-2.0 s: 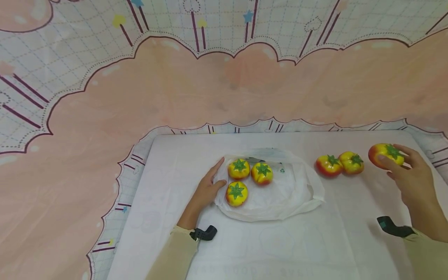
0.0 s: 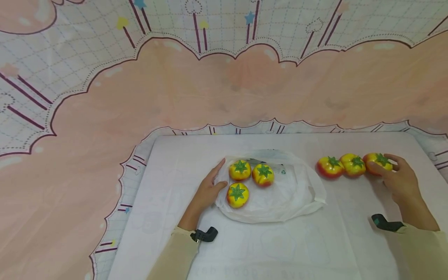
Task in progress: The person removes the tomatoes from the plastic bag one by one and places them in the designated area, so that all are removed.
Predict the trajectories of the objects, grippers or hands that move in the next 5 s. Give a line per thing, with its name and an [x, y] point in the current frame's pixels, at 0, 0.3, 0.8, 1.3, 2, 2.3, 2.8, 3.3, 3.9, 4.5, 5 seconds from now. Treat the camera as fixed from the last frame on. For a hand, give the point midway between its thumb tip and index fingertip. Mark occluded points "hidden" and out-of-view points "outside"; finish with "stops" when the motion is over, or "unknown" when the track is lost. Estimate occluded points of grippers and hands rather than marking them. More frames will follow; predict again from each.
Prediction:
right hand: [377, 159] [376, 159] [378, 159] [379, 157] [354, 148] [331, 148] [297, 158] [274, 169] [261, 172] [258, 173] [258, 175]

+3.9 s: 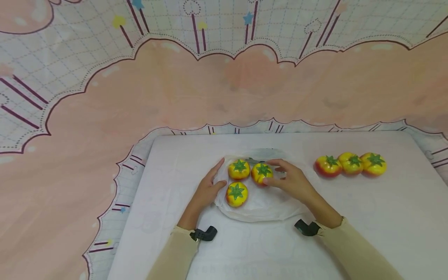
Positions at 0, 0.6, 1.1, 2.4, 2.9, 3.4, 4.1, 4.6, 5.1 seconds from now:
yellow-red tomato: [262, 174] [263, 174] [262, 176] [281, 171] [291, 170] [305, 170] [331, 176] [341, 179] [342, 181]
right hand: [260, 171] [256, 173] [256, 175] [275, 170] [286, 168] [300, 168] [326, 174] [335, 177] [337, 177]

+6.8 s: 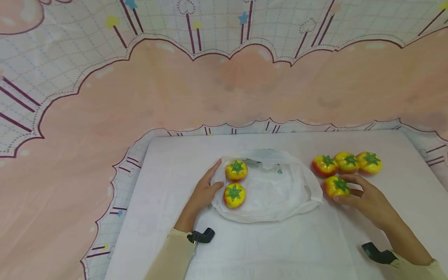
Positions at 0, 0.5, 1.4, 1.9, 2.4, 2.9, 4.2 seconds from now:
right hand: [332, 186] [332, 187] [333, 187] [334, 185] [334, 177] [307, 170] [230, 195]

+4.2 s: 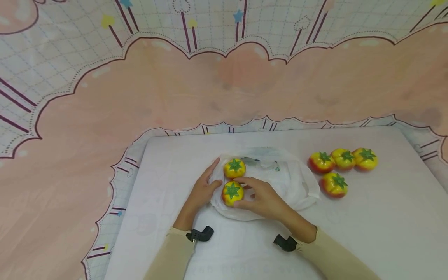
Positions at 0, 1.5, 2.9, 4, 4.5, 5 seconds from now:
yellow-red tomato: [233, 194] [247, 190] [306, 177] [357, 172] [363, 176] [360, 180]
right hand: [229, 192] [239, 189] [303, 173] [355, 166] [363, 170] [359, 174]

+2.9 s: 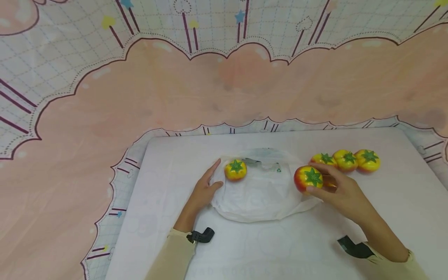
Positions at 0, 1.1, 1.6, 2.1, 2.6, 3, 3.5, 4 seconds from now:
yellow-red tomato: [308, 179] [359, 173] [365, 178] [362, 182] stops
right hand: [304, 175] [357, 168] [365, 172] [361, 176] [358, 176] [358, 176] [360, 172] [342, 158]

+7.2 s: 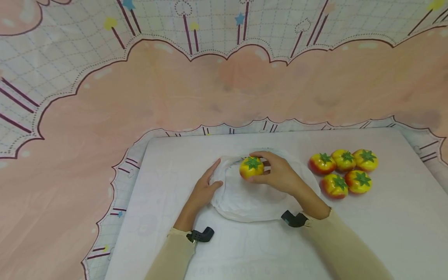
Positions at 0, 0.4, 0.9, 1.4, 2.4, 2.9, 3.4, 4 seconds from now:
yellow-red tomato: [251, 168] [286, 155] [341, 142] [371, 148] [388, 165] [390, 176] [384, 181] [383, 181]
right hand: [244, 168] [280, 151] [334, 136] [366, 139] [388, 161] [391, 171] [382, 177] [380, 176]

